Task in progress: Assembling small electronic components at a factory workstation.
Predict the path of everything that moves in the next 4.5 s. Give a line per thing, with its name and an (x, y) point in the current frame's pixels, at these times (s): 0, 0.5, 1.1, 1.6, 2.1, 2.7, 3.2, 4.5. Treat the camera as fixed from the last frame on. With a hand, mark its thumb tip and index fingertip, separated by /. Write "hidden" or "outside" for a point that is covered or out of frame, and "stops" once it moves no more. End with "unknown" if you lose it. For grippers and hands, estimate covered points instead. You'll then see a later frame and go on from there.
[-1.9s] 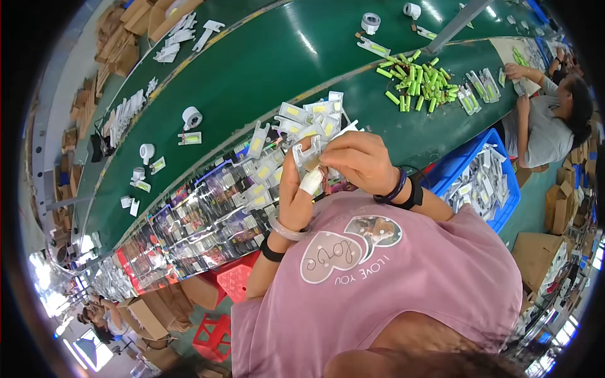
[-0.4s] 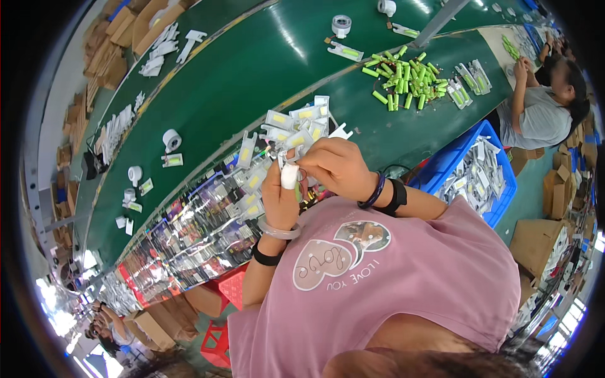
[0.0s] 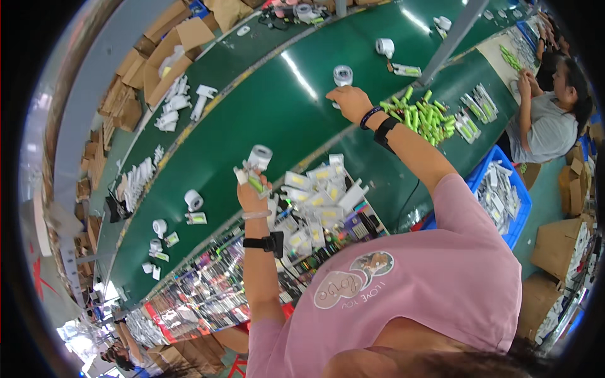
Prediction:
white lamp assembly with green battery: (257, 170) (233, 163) (222, 188) stops
white lamp assembly with green battery: (343, 83) (321, 104) (315, 245) (313, 267) (320, 268) (318, 261) (317, 251) (199, 170)
white lamp assembly with green battery: (392, 57) (392, 57) (392, 57) (392, 57) (392, 57) (392, 57) (392, 57) (351, 67)
left hand: (236, 175)/(249, 166) (247, 186)/(234, 177) (315, 234)/(307, 212) (314, 259)/(306, 235) (303, 248)/(306, 233) (329, 261)/(318, 229) (330, 259)/(320, 228) (235, 184)/(235, 175)
right hand: (334, 104)/(327, 100) (327, 101)/(325, 98) (339, 244)/(337, 238) (326, 254)/(328, 245) (331, 256)/(326, 253) (336, 256)/(336, 254) (333, 249)/(333, 249) (351, 85)/(349, 83)

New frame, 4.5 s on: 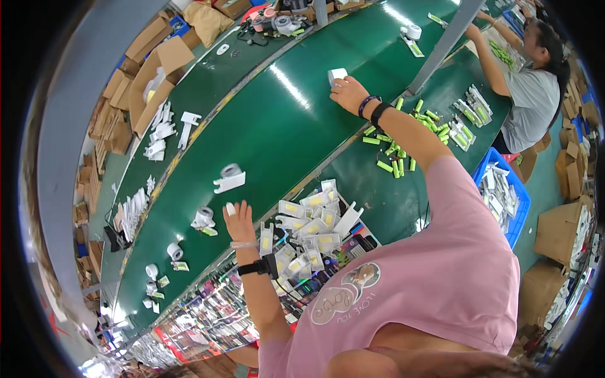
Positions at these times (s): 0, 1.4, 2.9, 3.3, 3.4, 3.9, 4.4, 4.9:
white lamp assembly with green battery: (337, 80) (298, 297) (309, 298) (309, 293) (310, 292) (304, 262) (228, 200) (215, 199)
left hand: (229, 212)/(229, 203) (283, 273)/(302, 251) (316, 290)/(312, 262) (317, 285)/(312, 261) (318, 284)/(312, 261) (284, 242)/(293, 225) (230, 185)/(231, 176) (237, 186)/(239, 178)
right hand: (338, 100)/(336, 98) (323, 254)/(321, 256) (329, 276)/(321, 281) (328, 276)/(322, 281) (328, 277)/(322, 281) (322, 241)/(319, 233) (363, 81)/(370, 75) (380, 70)/(380, 72)

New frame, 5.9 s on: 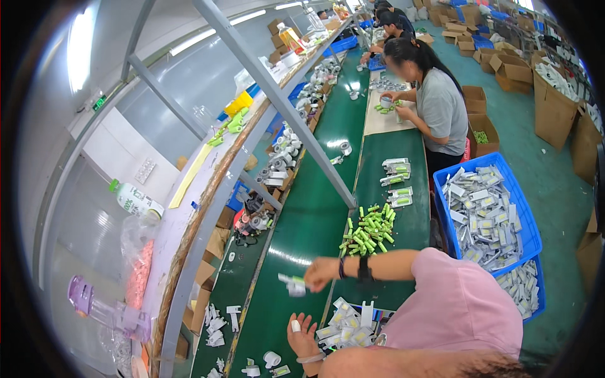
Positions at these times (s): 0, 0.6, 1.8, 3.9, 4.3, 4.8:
white lamp assembly with green battery: (295, 284) (329, 334) (324, 349) (338, 344) (342, 342) (338, 338)
left hand: (293, 324)/(293, 317) (327, 334)/(324, 323) (331, 348)/(328, 339) (341, 343)/(330, 334) (340, 345)/(332, 334) (324, 339)/(325, 330)
right hand: (307, 285)/(306, 286) (330, 327)/(323, 319) (338, 335)/(334, 335) (343, 339)/(337, 338) (346, 339)/(341, 339) (329, 324)/(327, 322)

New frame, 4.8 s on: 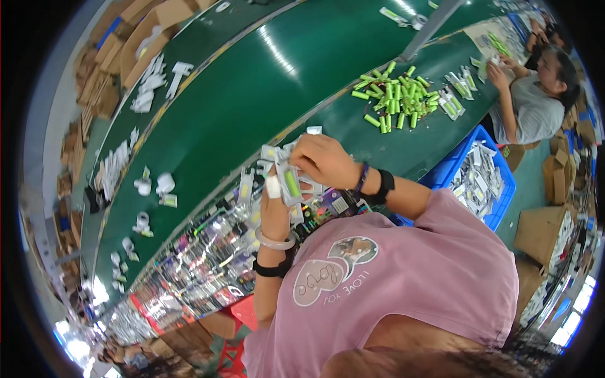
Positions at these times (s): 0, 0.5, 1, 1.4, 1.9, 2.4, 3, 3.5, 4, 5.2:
white lamp assembly with green battery: (289, 180) (283, 97) (258, 111) stops
white lamp assembly with green battery: (405, 20) (405, 20) (410, 20) (404, 23) (345, 50) (364, 230) (297, 268) (288, 255) (293, 239) (288, 212)
left hand: (278, 176)/(283, 160) (278, 182)/(283, 176) (279, 181)/(283, 177) (281, 176)/(285, 171) (281, 158)/(266, 141) (309, 212)/(280, 175) (269, 218)/(273, 200) (297, 227)/(288, 197) (305, 222)/(291, 192) (283, 200)/(284, 183)
right hand: (296, 160)/(297, 156) (281, 79)/(283, 71) (395, 30)/(398, 30) (382, 32)/(384, 34) (309, 56)/(310, 60) (308, 208)/(316, 207) (307, 214)/(305, 211) (310, 220)/(309, 218) (312, 212)/(310, 211) (302, 189)/(302, 190)

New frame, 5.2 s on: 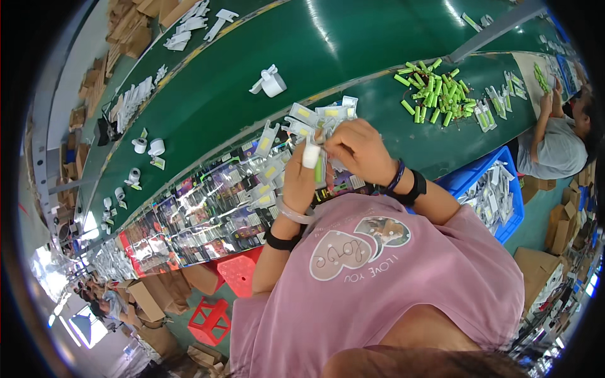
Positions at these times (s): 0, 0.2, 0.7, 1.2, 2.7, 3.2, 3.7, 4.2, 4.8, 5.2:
white lamp assembly with green battery: (319, 161) (331, 84) (288, 82) stops
white LED panel with yellow strip: hidden (331, 157) (331, 157) (343, 161) (418, 153) stops
white LED panel with yellow strip: hidden hidden hidden hidden (370, 147) (368, 156) (393, 165) (400, 166) stops
white LED panel with yellow strip: hidden hidden hidden (311, 170) (339, 178) (345, 182) (364, 176) (374, 174) stops
white LED panel with yellow strip: hidden hidden hidden hidden hidden hidden (366, 132) (365, 131) (403, 133) (423, 146)
white LED panel with yellow strip: hidden hidden hidden hidden (366, 144) (366, 144) (366, 144) (373, 142) (357, 177) (373, 181)
left hand: (313, 152)/(316, 137) (291, 146)/(288, 132) (315, 173)/(297, 149) (306, 163)/(303, 154) (331, 179)/(336, 164) (347, 194)/(332, 172) (363, 182)/(348, 160) (348, 154)/(345, 136) (332, 189)/(337, 178) (358, 201)/(358, 188)
right hand: (335, 145)/(336, 145) (337, 71)/(337, 71) (335, 128)/(333, 118) (350, 166)/(353, 159) (360, 163)/(350, 147) (364, 160)/(353, 149) (394, 173)/(384, 173) (382, 139)/(370, 131) (406, 149)/(412, 136) (422, 156)/(432, 145)

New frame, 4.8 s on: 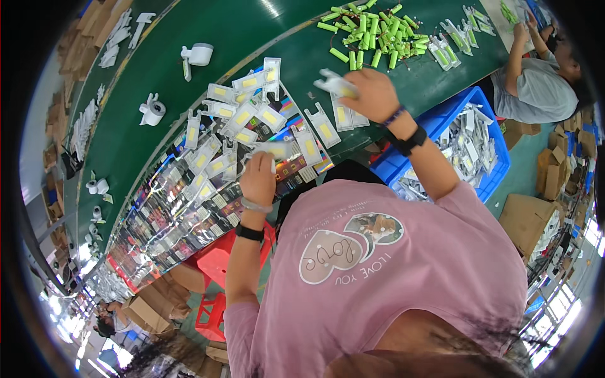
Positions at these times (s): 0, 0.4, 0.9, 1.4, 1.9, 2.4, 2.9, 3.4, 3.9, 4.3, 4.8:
white LED panel with yellow strip: (337, 85) (369, 97) (373, 99) (377, 100) (377, 100) (377, 100) (377, 100) (377, 100) (377, 100) (377, 100) hidden
white LED panel with yellow strip: (272, 150) (296, 150) (306, 143) (306, 141) (306, 140) (305, 138) (305, 138) (305, 138) (305, 138) hidden hidden
white LED panel with yellow strip: (270, 117) (270, 117) (270, 117) (275, 108) (267, 103) (299, 157) (297, 150) stops
white LED panel with yellow strip: (246, 136) (246, 136) (246, 136) (246, 135) (260, 154) (259, 161) (267, 162) (273, 166) (292, 147) (290, 148) (287, 148)
white LED panel with yellow strip: (240, 119) (240, 119) (240, 119) (240, 119) (240, 119) (240, 119) (242, 134) (249, 117) (397, 75) (412, 84) (427, 84)
left hand: (267, 166)/(268, 153) (299, 173)/(295, 158) (311, 159)/(304, 146) (259, 153)/(251, 137) (267, 175)/(265, 166) (273, 184)/(271, 174) (294, 175)/(286, 164) (292, 176)/(271, 158) (292, 171)/(280, 149) (321, 148)/(310, 121) (387, 112)/(382, 73)
right hand: (344, 103)/(348, 87) (368, 108)/(380, 93) (372, 109)/(382, 95) (292, 114)/(292, 103) (283, 101)/(283, 96) (305, 154)/(303, 148) (275, 128)/(269, 122) (278, 124)/(270, 112) (392, 96)/(401, 88) (397, 103)/(401, 96) (389, 94)/(390, 93)

